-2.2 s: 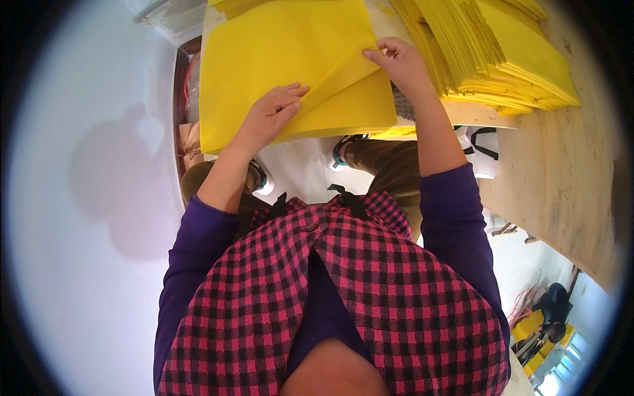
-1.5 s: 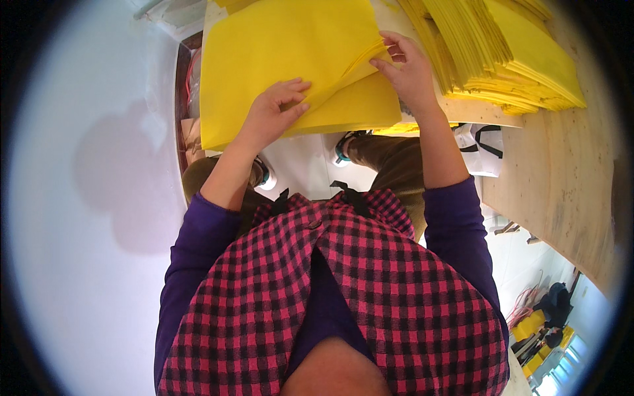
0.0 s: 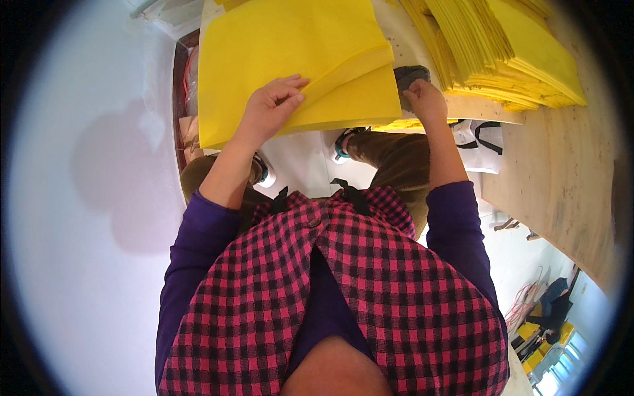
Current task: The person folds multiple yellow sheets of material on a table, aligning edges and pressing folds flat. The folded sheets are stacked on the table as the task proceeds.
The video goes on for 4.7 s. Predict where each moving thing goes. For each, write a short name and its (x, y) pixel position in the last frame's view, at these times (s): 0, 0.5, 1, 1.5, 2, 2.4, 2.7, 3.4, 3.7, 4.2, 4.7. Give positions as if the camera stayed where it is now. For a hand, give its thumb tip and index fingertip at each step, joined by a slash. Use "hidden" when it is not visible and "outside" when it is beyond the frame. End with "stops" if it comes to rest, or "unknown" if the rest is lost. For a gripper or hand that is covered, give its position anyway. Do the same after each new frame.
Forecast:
left hand: (302, 97)/(302, 96) (298, 92)/(301, 92) (298, 90)/(302, 88) (299, 88)/(302, 84) (300, 87)/(302, 85) (301, 87)/(303, 83) (302, 91)/(304, 89) (311, 113)/(306, 86) (259, 128)/(259, 100) (209, 123)/(212, 98) (208, 110)/(214, 95)
right hand: (405, 89)/(411, 88) (352, 94)/(349, 76) (326, 98)/(321, 88) (328, 100)/(326, 95) (325, 114)/(327, 98) (367, 97)/(377, 68) (373, 70)/(381, 23) (378, 72)/(375, 63) (380, 68)/(375, 63) (382, 69)/(380, 64) (388, 69)/(386, 65)

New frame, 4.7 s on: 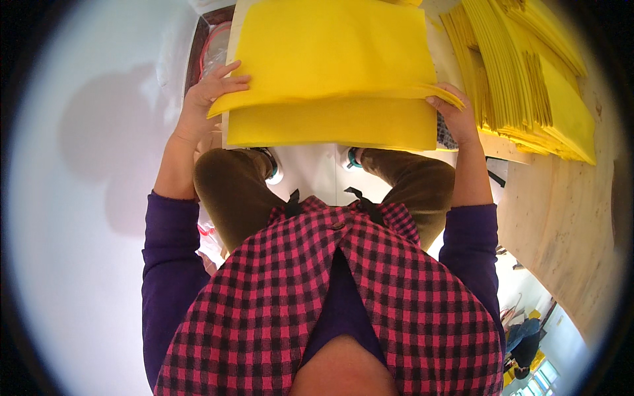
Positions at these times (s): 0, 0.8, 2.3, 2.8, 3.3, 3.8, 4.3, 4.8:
left hand: (237, 101)/(247, 87) (240, 70)/(248, 69) (213, 65)/(240, 62) (235, 73)/(246, 66) (231, 74)/(241, 68) (234, 80)/(242, 73) (234, 76)/(242, 69) (237, 66)/(243, 63)
right hand: (426, 97)/(426, 91) (430, 77)/(428, 70) (461, 68)/(438, 63) (430, 83)/(426, 76) (439, 78)/(428, 76) (439, 80)/(428, 78) (435, 74)/(428, 74) (429, 57)/(426, 62)

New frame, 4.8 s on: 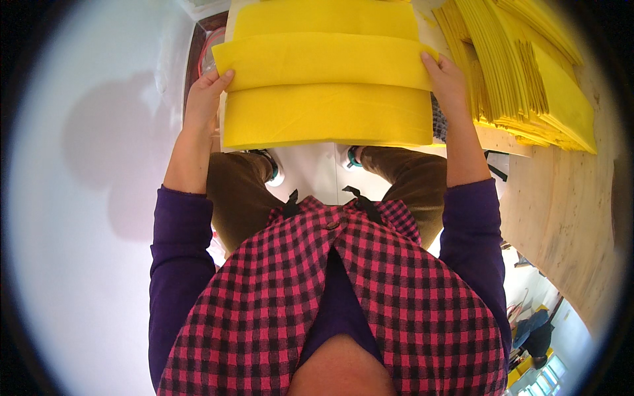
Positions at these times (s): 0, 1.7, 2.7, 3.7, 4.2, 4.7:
left hand: (231, 70)/(238, 67) (226, 61)/(232, 68) (234, 74)/(232, 78) (236, 72)/(232, 72) (385, 80)/(380, 51) (296, 68)/(277, 44)
right hand: (421, 52)/(420, 57) (423, 69)/(431, 58) (420, 76)/(428, 63) (385, 73)/(409, 54) stops

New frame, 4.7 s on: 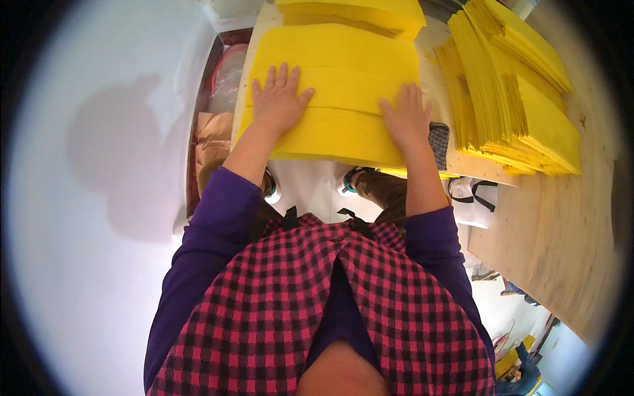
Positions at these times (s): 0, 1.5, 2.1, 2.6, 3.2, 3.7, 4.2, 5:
bunch of yellow fabric sheets: (335, 70) (336, 68) (337, 68) (338, 74) (340, 79) (340, 90) stops
left hand: (308, 90)/(294, 66) (303, 82)/(289, 58) (258, 83)/(271, 81) (247, 62)/(256, 67) (265, 50)/(267, 44) (255, 63)/(258, 58) (243, 54)/(257, 48) (331, 76)/(327, 60)
right hand: (383, 100)/(407, 83) (416, 93)/(411, 94) (422, 100)/(417, 100) (425, 92)/(418, 96) (416, 75)/(418, 78) (422, 81)/(422, 77) (422, 85)/(423, 86) (422, 82)/(423, 83)

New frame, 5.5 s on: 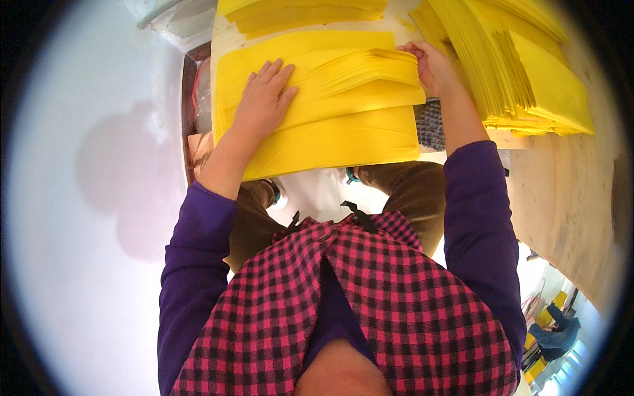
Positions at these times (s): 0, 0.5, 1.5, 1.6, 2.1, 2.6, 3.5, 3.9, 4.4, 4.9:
left hand: (293, 88)/(290, 65) (292, 91)/(292, 69) (290, 86)/(293, 65) (291, 85)/(293, 64) (307, 85)/(310, 57) (334, 86)/(330, 62) (313, 85)/(292, 59) (317, 76)/(293, 50) (323, 82)/(305, 55) (315, 87)/(306, 58)
right hand: (412, 43)/(406, 44) (399, 48)/(397, 42) (399, 41)/(397, 36) (389, 38)/(387, 33) (361, 61)/(360, 47) (356, 74)/(357, 56) (359, 78)/(360, 58) (359, 80)/(360, 58) (357, 81)/(359, 60) (292, 74)/(312, 48)

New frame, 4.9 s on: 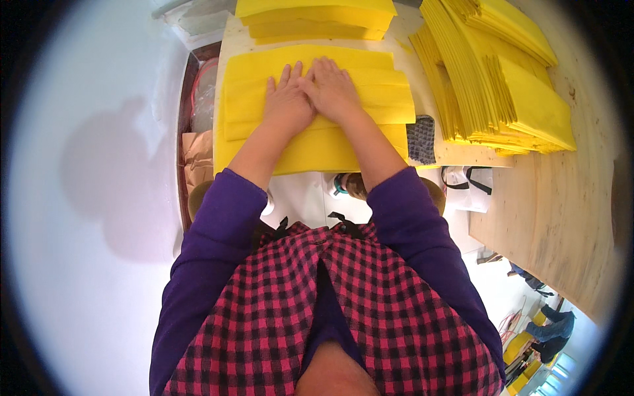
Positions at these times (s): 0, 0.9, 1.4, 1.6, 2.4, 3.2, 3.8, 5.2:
bunch of yellow fabric sheets: (318, 97) (318, 95) (316, 97) (317, 94) (319, 94) (315, 98) (319, 77) (533, 95)
left hand: (317, 96)/(311, 68) (309, 77)/(284, 50) (279, 89)/(252, 70) unknown
right hand: (298, 81)/(318, 59) (356, 85)/(385, 71) (356, 86)/(385, 71) (335, 79)/(369, 61) (379, 85)/(404, 80) (380, 74)/(381, 67) (446, 65)/(442, 51) (558, 137)/(562, 130)

